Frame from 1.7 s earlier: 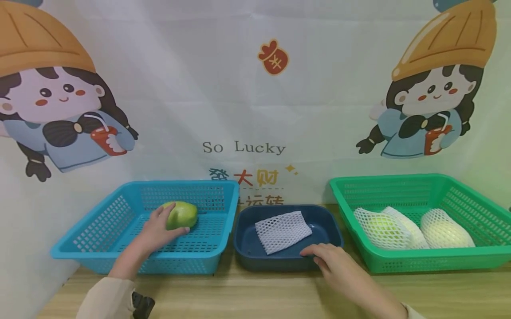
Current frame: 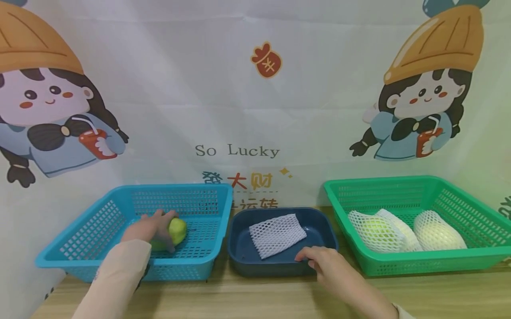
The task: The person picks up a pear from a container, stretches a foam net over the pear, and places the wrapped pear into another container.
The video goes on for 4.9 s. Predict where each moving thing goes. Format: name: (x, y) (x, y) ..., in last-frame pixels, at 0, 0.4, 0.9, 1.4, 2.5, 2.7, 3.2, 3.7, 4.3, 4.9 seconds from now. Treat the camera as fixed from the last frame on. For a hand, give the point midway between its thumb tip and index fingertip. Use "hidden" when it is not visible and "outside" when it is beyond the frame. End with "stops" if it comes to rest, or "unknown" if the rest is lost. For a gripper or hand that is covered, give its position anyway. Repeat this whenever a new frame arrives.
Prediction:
green pear: (168, 234) (169, 235) (171, 229) (192, 210) (270, 294) (273, 304) (281, 308) stops
left hand: (176, 227) (177, 227) (180, 221) (195, 208) (270, 280) (270, 292) (272, 296) (273, 300) stops
right hand: (295, 254) (295, 254) (294, 254) (294, 254) (295, 253) (295, 254) (294, 254) (290, 252) (278, 238) (275, 240)

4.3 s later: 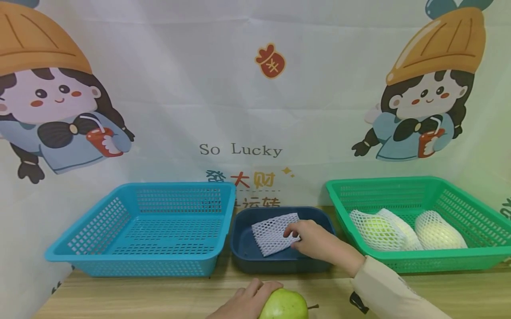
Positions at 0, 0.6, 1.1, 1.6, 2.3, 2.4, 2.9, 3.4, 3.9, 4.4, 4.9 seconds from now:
green pear: (283, 307) (283, 307) (282, 308) (281, 308) (273, 306) (271, 306) (267, 305) (263, 303) stops
white foam net sleeve: (279, 233) (278, 233) (279, 235) (278, 233) (281, 232) (281, 230) (287, 228) (295, 227) (297, 234) (302, 233) (302, 239)
left hand: (274, 298) (273, 297) (272, 296) (271, 295) (263, 294) (263, 294) (259, 293) (251, 291) (249, 292) (257, 291) (256, 292)
right hand: (280, 237) (277, 238) (279, 240) (280, 234) (283, 227) (285, 225) (292, 225) (301, 225) (302, 231) (304, 233) (305, 238)

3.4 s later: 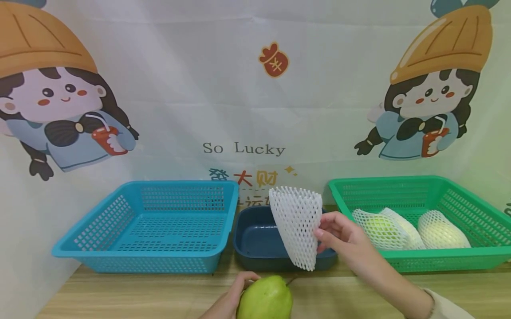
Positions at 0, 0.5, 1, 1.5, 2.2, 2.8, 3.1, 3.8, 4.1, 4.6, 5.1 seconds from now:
white foam net sleeve: (297, 226) (299, 232) (304, 232) (305, 238) (299, 244) (297, 246) (295, 245) (278, 259) (277, 262) (278, 263) (268, 264)
left hand: (254, 288) (251, 289) (260, 288) (259, 289) (255, 287) (253, 283) (255, 282) (256, 278) (254, 280) (254, 274) (255, 269)
right hand: (303, 223) (304, 230) (306, 232) (307, 237) (296, 243) (301, 244) (297, 244) (278, 256) (280, 252) (278, 254) (270, 273)

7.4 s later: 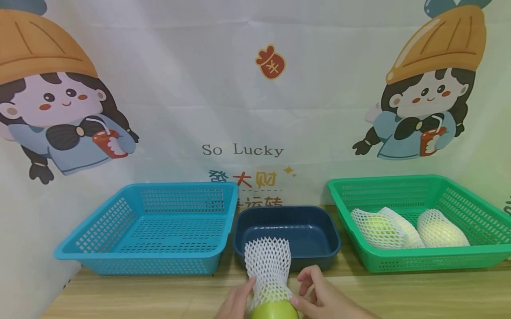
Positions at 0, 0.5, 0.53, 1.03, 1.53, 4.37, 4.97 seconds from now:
white foam net sleeve: (269, 272) (270, 269) (270, 269) (270, 269) (270, 272) (280, 279) (280, 274)
right hand: (285, 280) (274, 291) (274, 292) (271, 295) (278, 295) (290, 305) (271, 296)

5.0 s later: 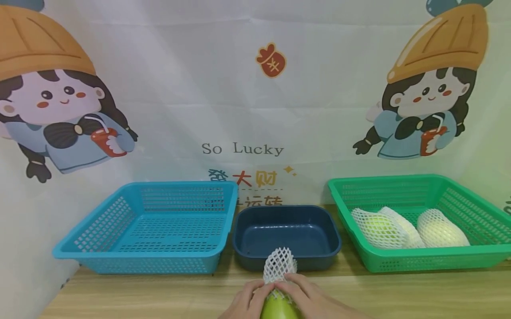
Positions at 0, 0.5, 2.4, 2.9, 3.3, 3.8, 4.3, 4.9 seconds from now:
white foam net sleeve: (280, 274) (280, 274) (283, 287) (281, 290) (280, 289) (276, 285) (284, 287) (284, 288)
left hand: (273, 292) (272, 293) (272, 306) unknown
right hand: (271, 295) (272, 296) (277, 310) (278, 309) (288, 304) (295, 314) unknown

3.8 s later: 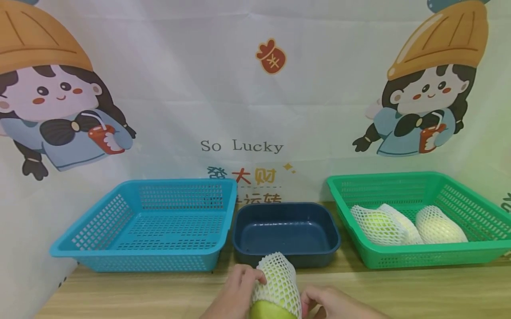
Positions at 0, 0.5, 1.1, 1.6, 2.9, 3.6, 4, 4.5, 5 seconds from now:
green pear: (275, 300) (280, 301) (282, 301) (282, 301) (282, 298) (279, 297) (277, 291) (282, 282) (281, 284)
white foam net sleeve: (276, 283) (284, 284) (284, 286) (282, 289) (282, 293) (279, 295) (277, 292) (282, 284) (282, 286)
left hand: (261, 288) (278, 292) (273, 290) (276, 295) (277, 304) (259, 288) unknown

